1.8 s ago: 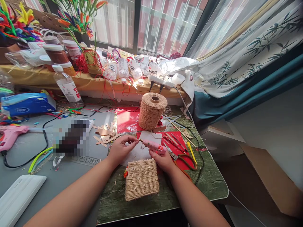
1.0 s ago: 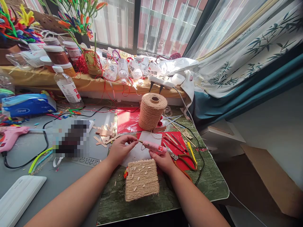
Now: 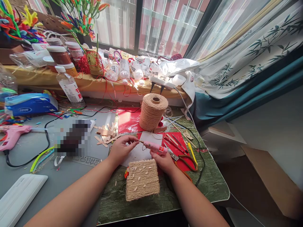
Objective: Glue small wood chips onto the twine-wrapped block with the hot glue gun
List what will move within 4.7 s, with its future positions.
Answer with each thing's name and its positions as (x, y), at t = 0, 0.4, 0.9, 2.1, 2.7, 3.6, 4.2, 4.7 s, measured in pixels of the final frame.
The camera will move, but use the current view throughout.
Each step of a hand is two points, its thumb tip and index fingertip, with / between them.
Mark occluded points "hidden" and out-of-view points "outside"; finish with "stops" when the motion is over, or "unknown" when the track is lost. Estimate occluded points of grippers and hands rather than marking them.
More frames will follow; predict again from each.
pink hot glue gun: (159, 149) (158, 149) (158, 149) (166, 145) (174, 142) stops
small wood chip: (140, 141) (140, 141) (140, 141) (138, 139) (132, 132) (132, 133) (123, 129) (124, 136)
left hand: (138, 142)/(138, 141) (138, 142)/(138, 141) (138, 142)/(138, 141) (137, 140)/(136, 139) (132, 134)/(130, 133) (132, 135)/(130, 133) (123, 131)/(121, 134) (122, 139)/(124, 137)
right hand: (150, 153)/(148, 152) (150, 152)/(149, 153) (150, 153)/(149, 154) (159, 147)/(157, 148) (166, 142)/(165, 141) (170, 140)/(169, 142) (169, 140)/(168, 142) (167, 141)/(166, 142)

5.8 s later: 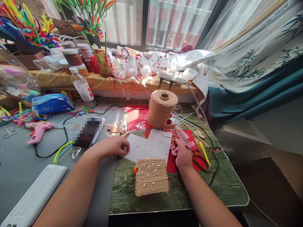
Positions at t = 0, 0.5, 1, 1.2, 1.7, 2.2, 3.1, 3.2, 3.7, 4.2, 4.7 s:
small wood chip: hidden (132, 141) (134, 141) (134, 141) (133, 126) (175, 189) hidden hidden hidden hidden hidden
left hand: (124, 153)/(128, 153) (132, 142)/(130, 142) (133, 141)/(132, 142) (133, 141)/(133, 142) (133, 127)/(133, 127) (173, 187)/(174, 191) (165, 182)/(167, 162) (165, 182)/(167, 160) (169, 177)/(167, 160) (165, 185)/(168, 163) (165, 186)/(167, 162)
right hand: (176, 139)/(175, 139) (176, 139)/(175, 139) (175, 139)/(174, 139) (175, 139)/(174, 139) (175, 140)/(173, 142) (178, 142)/(176, 144) stops

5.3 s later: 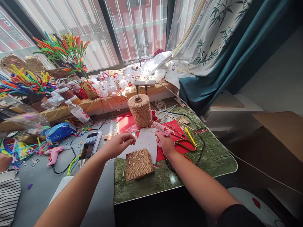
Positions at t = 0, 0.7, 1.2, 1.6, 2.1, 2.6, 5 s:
left hand: (134, 141)/(135, 143) (96, 136)/(95, 136) (97, 140)/(93, 143) (106, 141)/(107, 143) (118, 146)/(118, 147) (114, 145)/(115, 146) (113, 145)/(115, 146)

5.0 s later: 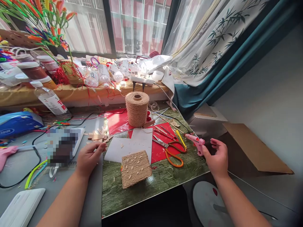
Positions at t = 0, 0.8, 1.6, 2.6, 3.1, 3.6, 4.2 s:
twine-wrapped block: (136, 169) (133, 171) (105, 147) (123, 175) (137, 180) stops
left hand: (105, 145)/(106, 146) (126, 194)/(119, 157) (90, 159)/(104, 151) (116, 196)/(107, 162) (132, 200)/(123, 166) (107, 145)/(107, 140) (121, 147)/(124, 145)

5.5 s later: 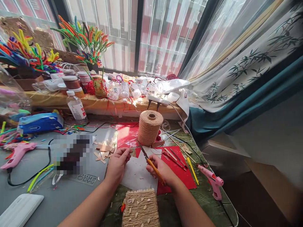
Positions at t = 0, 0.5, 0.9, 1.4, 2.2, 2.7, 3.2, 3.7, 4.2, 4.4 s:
orange-handled scissors: (151, 164) (151, 172) (147, 174) (145, 172) (155, 180) (159, 183) (158, 185) (163, 184) (160, 183) (160, 183)
flat wooden stick piece: (131, 150) (134, 153) (133, 157) (133, 157) (138, 163) (142, 165) (144, 167) stops
left hand: (130, 150)/(129, 150) (132, 153)/(131, 153) (133, 155)/(132, 157) (133, 156)/(132, 158) (140, 162)/(141, 170) (144, 165)/(144, 173) (146, 167)/(147, 172) (148, 168)/(146, 177) (146, 167)/(145, 174) (146, 167)/(145, 176)
right hand: (146, 166)/(149, 164) (144, 174)/(150, 175) (138, 176)/(145, 172) (138, 175)/(145, 170) (145, 181)/(153, 183) (149, 188)/(156, 188) (152, 188)/(156, 185) (152, 189)/(162, 194) (155, 192)/(159, 194) (155, 191)/(159, 193)

